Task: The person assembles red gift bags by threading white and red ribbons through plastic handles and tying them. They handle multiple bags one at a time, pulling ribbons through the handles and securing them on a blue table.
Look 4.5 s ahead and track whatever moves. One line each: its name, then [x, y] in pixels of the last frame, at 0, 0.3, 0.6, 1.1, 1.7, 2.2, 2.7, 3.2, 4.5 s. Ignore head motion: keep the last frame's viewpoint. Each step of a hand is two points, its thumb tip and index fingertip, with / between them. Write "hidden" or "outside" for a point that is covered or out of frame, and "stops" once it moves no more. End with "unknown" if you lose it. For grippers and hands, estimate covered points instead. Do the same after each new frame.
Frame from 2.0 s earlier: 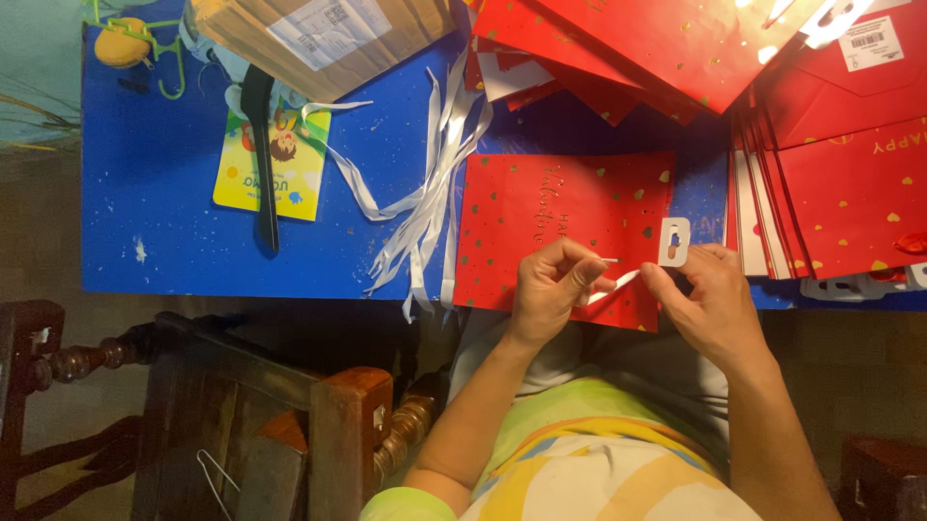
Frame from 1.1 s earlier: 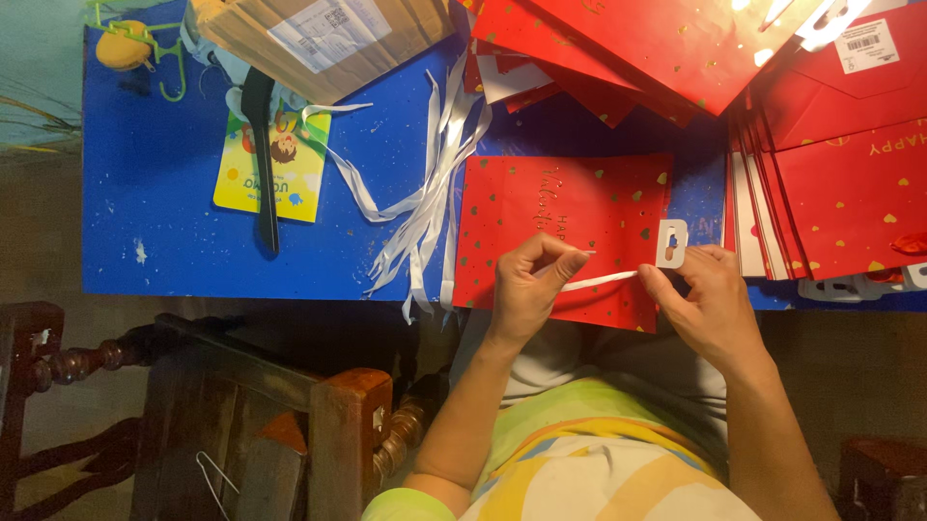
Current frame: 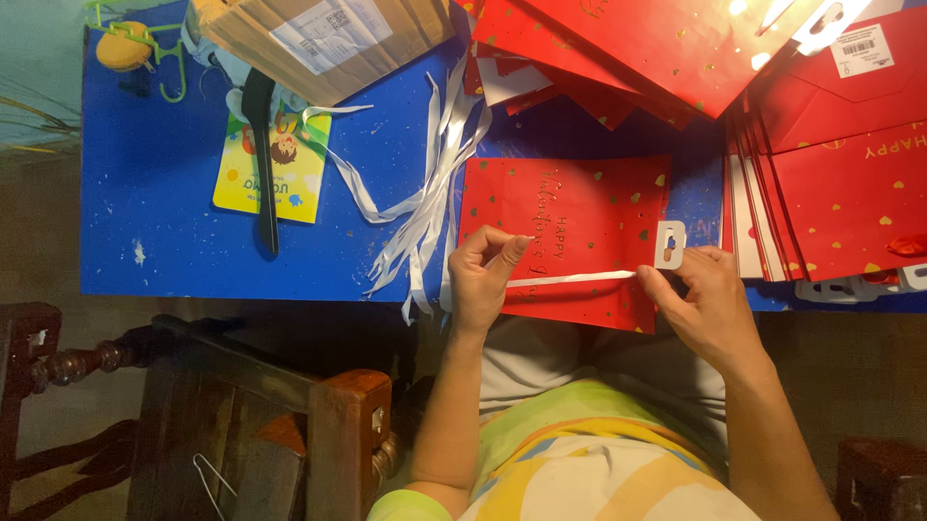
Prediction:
white ribbon: [543, 281] [541, 281] [536, 280] [534, 278] [529, 279] [579, 276] [580, 243] [584, 230] [616, 227]
left hand: [526, 241]/[519, 253] [523, 241]/[516, 254] [507, 237]/[501, 250] [495, 235]/[489, 250] [488, 234]/[483, 249] [591, 228]/[589, 227] [624, 224]/[619, 219] [620, 213]/[610, 216] [629, 244]/[610, 234]
right hand: [641, 274]/[649, 278] [641, 274]/[650, 279] [640, 275]/[651, 283] [640, 275]/[650, 281] [639, 277]/[649, 279] [642, 271]/[650, 273] [644, 274]/[657, 226] [658, 267]/[651, 220] [707, 195]/[699, 200]

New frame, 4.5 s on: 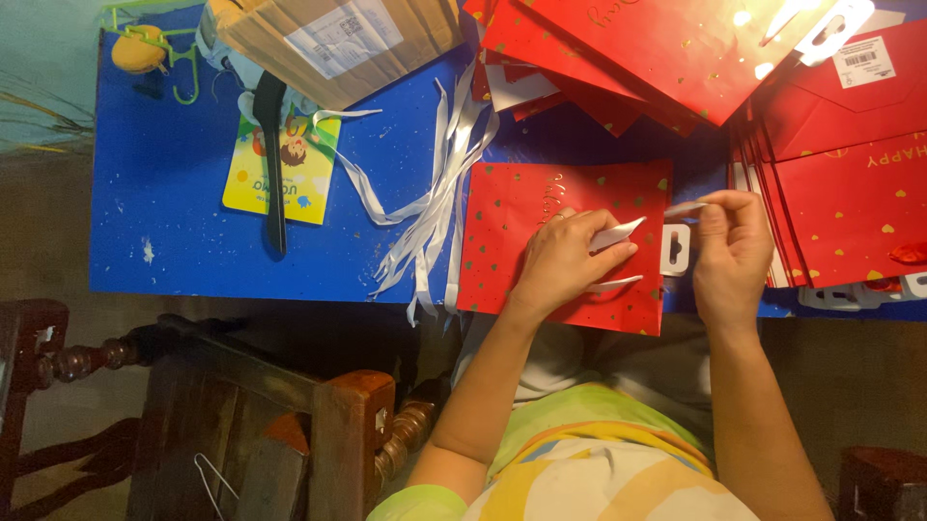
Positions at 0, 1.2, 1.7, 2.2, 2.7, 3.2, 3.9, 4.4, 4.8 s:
white ribbon: [620, 233] [637, 225] [634, 224] [633, 223] [629, 226] [629, 232] [700, 216] [745, 213] [788, 214]
right hand: [710, 202]/[702, 207] [779, 204]/[776, 202] [779, 207]/[773, 206] [769, 203]/[761, 202] [764, 204]/[752, 203] [774, 205]/[761, 200] [864, 219]/[850, 221] outside/[909, 230] outside

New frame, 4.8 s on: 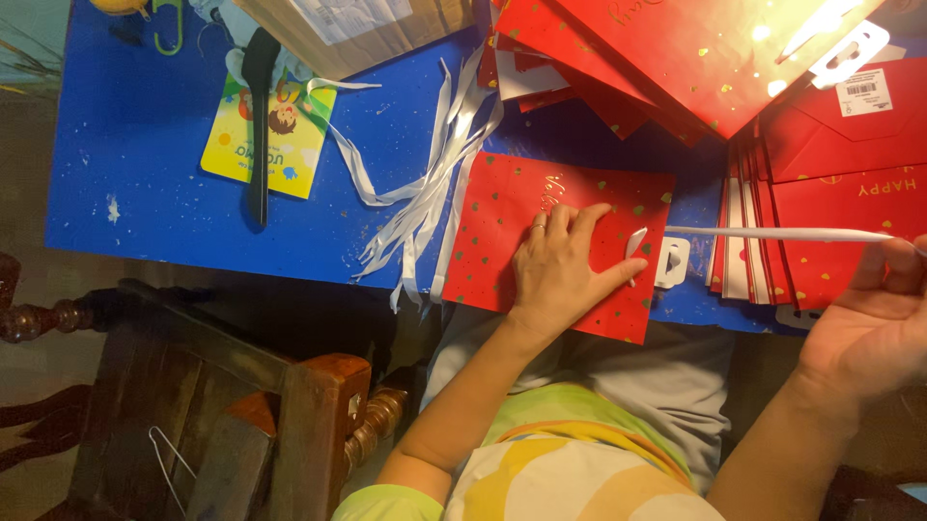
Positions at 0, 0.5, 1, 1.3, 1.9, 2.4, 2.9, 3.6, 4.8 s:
white ribbon: [768, 233] [744, 249] [649, 223] [657, 228] [627, 235] [636, 243] stops
left hand: [642, 266]/[601, 205] [636, 289]/[623, 208] [603, 280]/[589, 281] [607, 276]/[592, 281] [617, 280]/[604, 283] [637, 293]/[615, 288] [640, 318]/[631, 275] [641, 307]/[635, 271] [636, 292]/[631, 267]
right hand: outside/[917, 264] [885, 273]/[861, 271] [631, 261]/[617, 256] [637, 267]/[628, 251] [632, 268]/[626, 249] [663, 251]/[660, 225] [658, 254]/[662, 232] [756, 242]/[824, 210] unknown

